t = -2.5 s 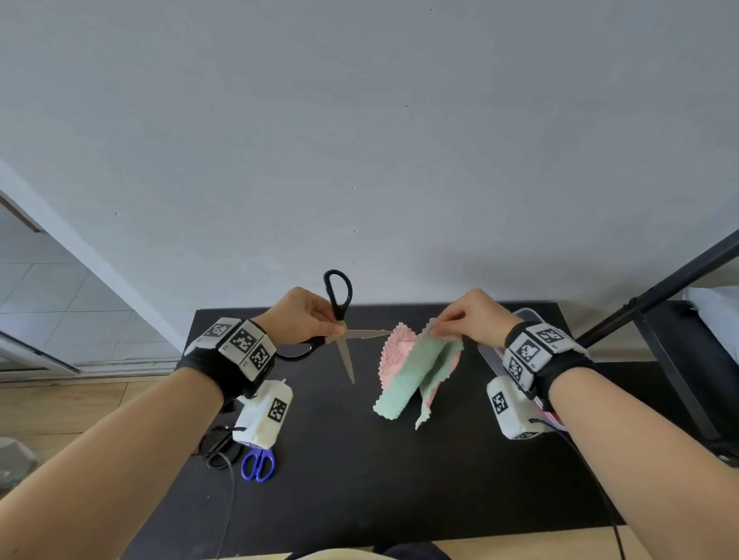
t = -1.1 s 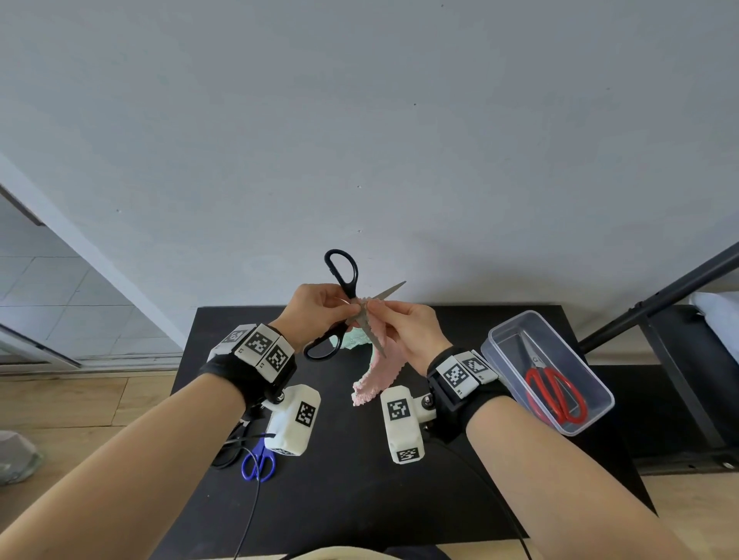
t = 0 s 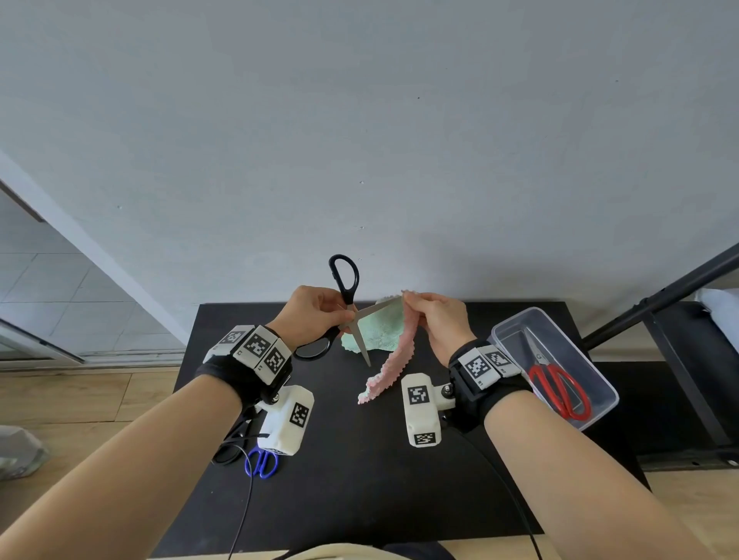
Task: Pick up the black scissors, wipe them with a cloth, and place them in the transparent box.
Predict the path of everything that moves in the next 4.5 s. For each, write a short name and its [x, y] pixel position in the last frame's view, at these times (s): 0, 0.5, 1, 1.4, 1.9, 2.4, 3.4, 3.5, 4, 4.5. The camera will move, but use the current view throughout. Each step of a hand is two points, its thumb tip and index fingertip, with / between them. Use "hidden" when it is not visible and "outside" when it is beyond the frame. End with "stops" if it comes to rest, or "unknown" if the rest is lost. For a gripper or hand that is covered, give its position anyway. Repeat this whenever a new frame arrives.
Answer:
black-handled scissors: [351, 316] [355, 302] [367, 301] [362, 302] [363, 301] [362, 301] [327, 305] [329, 308] [335, 309] [329, 297]
pink and green cloth: [390, 338] [400, 338] [383, 352] [389, 341] [388, 354] [384, 349] [404, 344] stops
left hand: [349, 315]/[352, 315] [354, 300]/[352, 301] [367, 303]/[364, 301] [363, 299]/[360, 301] [368, 302]/[365, 306] [368, 302]/[363, 309] [330, 310]/[332, 308] [331, 312]/[333, 309] [338, 309]/[336, 308] [330, 294]/[332, 295]
right hand: [404, 297]/[404, 298] [398, 297]/[392, 298] [377, 304]/[370, 301] [390, 290]/[376, 299] [375, 305]/[365, 304] [381, 302]/[375, 301] [416, 305]/[411, 303] [413, 307]/[407, 304] stops

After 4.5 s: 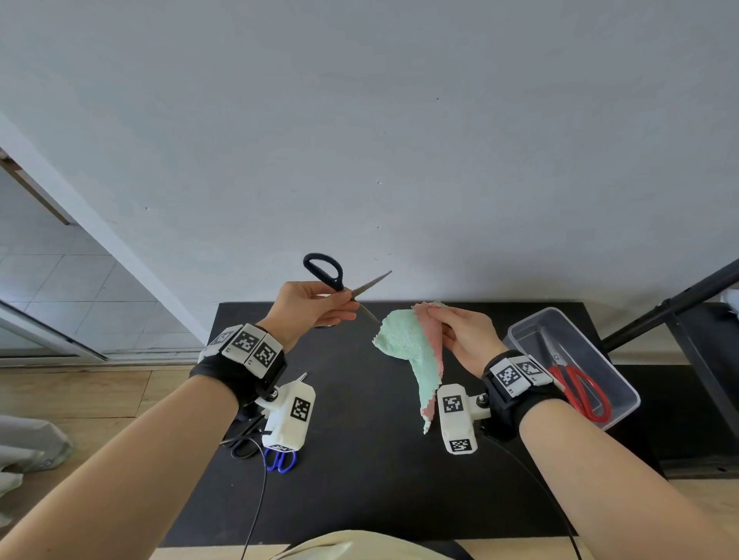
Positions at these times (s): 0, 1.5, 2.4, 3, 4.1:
black-handled scissors: [348, 296] [369, 307] [346, 302] [357, 302] [358, 331]
pink and green cloth: [419, 346] [382, 363] [399, 355] [380, 349] [373, 369]
left hand: [348, 292]/[350, 294] [369, 315]/[369, 307] [343, 311]/[339, 306] [358, 311]/[354, 305] [356, 342]/[354, 344]
right hand: [429, 311]/[422, 308] [373, 321]/[368, 319] [402, 316]/[397, 319] [366, 318]/[367, 318] [359, 331]/[366, 340]

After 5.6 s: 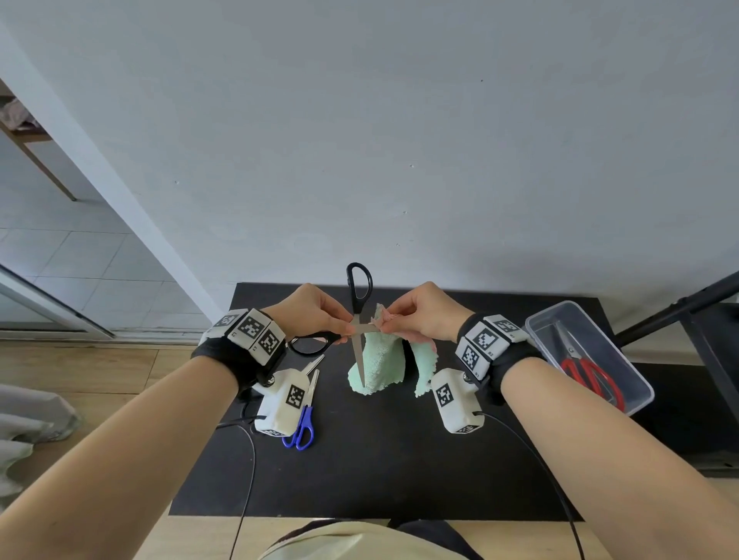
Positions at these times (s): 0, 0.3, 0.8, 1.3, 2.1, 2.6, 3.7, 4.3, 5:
black-handled scissors: [357, 327] [327, 321] [323, 295] [335, 276] [343, 288] [357, 305] [392, 324] [507, 352] [577, 364]
left hand: [352, 330]/[353, 333] [322, 324]/[321, 324] [316, 300]/[313, 298] [330, 284]/[333, 285] [296, 279]/[307, 292] [319, 322]/[340, 317] [370, 351]/[377, 347] [439, 366]/[449, 377] [517, 379]/[521, 385]
right hand: [380, 330]/[379, 324] [389, 319]/[391, 321] [361, 336]/[367, 336] [329, 318]/[330, 322] [337, 331]/[335, 330] [351, 343]/[350, 340] [391, 354]/[393, 335] [515, 380]/[510, 371] [597, 382]/[593, 370]

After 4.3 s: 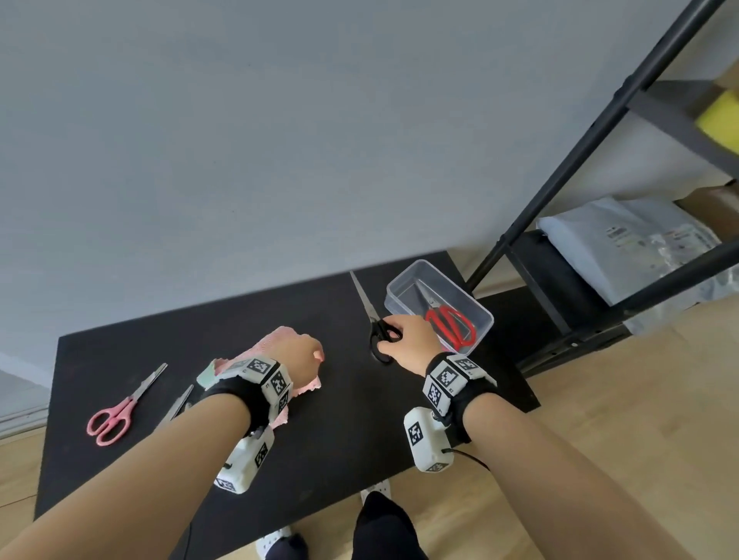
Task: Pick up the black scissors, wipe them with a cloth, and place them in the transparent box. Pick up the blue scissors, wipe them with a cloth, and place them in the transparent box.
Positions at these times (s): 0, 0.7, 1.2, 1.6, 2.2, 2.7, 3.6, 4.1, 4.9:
black-handled scissors: [375, 321] [441, 311] stops
blue-handled scissors: [186, 450] [186, 450] [186, 450] [186, 450] [186, 450] [186, 450] [181, 438] [177, 372] [155, 347]
left hand: [312, 356]/[327, 362] [391, 342]/[398, 346] [384, 334]/[389, 338] [327, 339]/[337, 346] [140, 436]/[159, 430] [151, 484]/[172, 471] [180, 471]/[177, 463] [154, 410]/[159, 404] [149, 352]/[159, 349]
right hand: [382, 345]/[378, 338] [454, 323]/[450, 313] [452, 313]/[449, 310] [397, 313]/[393, 307] [234, 387]/[244, 405] [195, 463]/[202, 450] [205, 452]/[202, 453] [199, 403]/[196, 397] [177, 383]/[175, 374]

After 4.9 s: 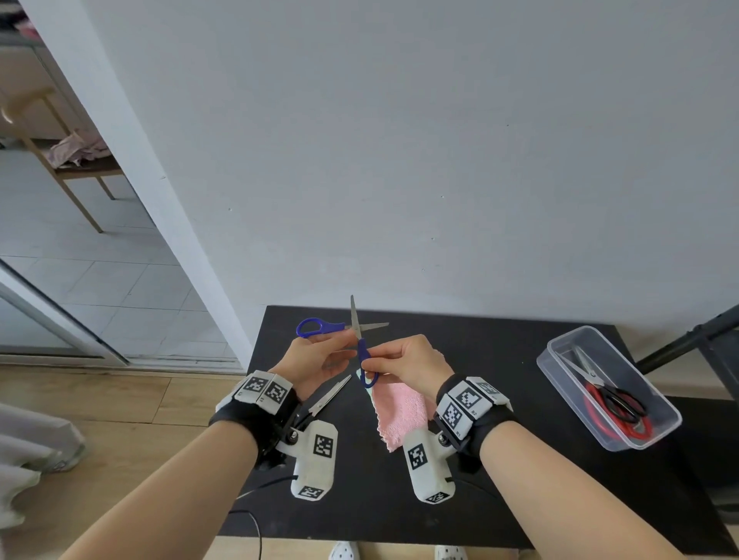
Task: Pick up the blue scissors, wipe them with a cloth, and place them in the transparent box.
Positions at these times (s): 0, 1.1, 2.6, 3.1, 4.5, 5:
pink and green cloth: [401, 410] [422, 378] [434, 379] [438, 381] [437, 386] [436, 376]
blue-handled scissors: [358, 330] [325, 376] [397, 334] [407, 330] [403, 336] [400, 358]
left hand: [354, 333]/[359, 333] [325, 374]/[332, 379] [398, 335]/[401, 338] [410, 332]/[408, 336] [402, 335]/[401, 339] [402, 362]/[402, 364]
right hand: [370, 365]/[366, 357] [360, 372]/[371, 373] [419, 337]/[410, 333] [410, 334]/[411, 333] [427, 349]/[434, 361] [440, 331]/[445, 347]

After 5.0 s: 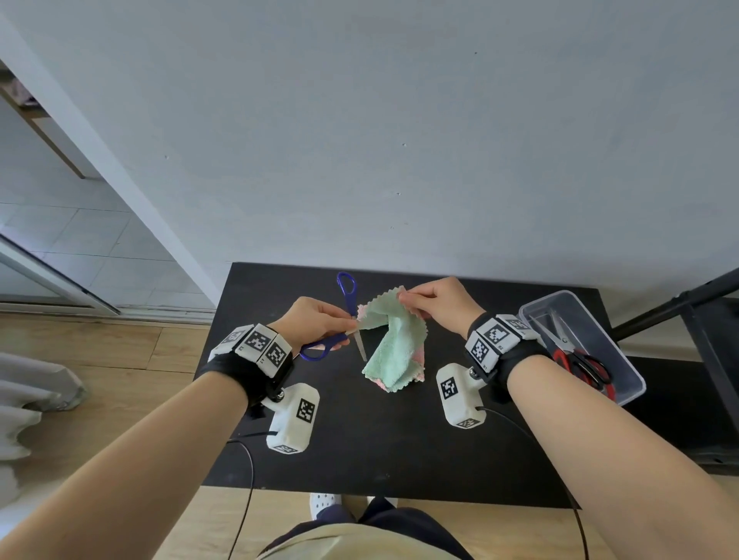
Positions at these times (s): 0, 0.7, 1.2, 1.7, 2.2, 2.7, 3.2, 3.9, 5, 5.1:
pink and green cloth: [395, 341] [397, 359] [395, 360] [395, 345] [391, 342] [397, 327] [397, 351] [408, 336] [403, 326] [401, 323]
blue-handled scissors: [354, 323] [367, 330] [362, 325] [363, 310] [359, 309] [350, 313] [363, 317] [344, 305] [368, 281] [368, 282]
left hand: [355, 328]/[355, 329] [365, 324]/[365, 328] [357, 323]/[358, 327] [358, 304]/[359, 308] [353, 309]/[355, 314] [345, 313]/[349, 313] [363, 311]/[363, 312] [341, 302]/[344, 306] [366, 290]/[365, 282] [366, 292]/[354, 281]
right hand: [398, 296]/[404, 312] [367, 319]/[377, 329] [373, 325]/[373, 326] [386, 300]/[384, 300] [380, 299]/[381, 297] [394, 280]/[393, 279] [363, 314]/[364, 313] [410, 299]/[410, 300] [404, 278]/[402, 278] [399, 275]/[396, 278]

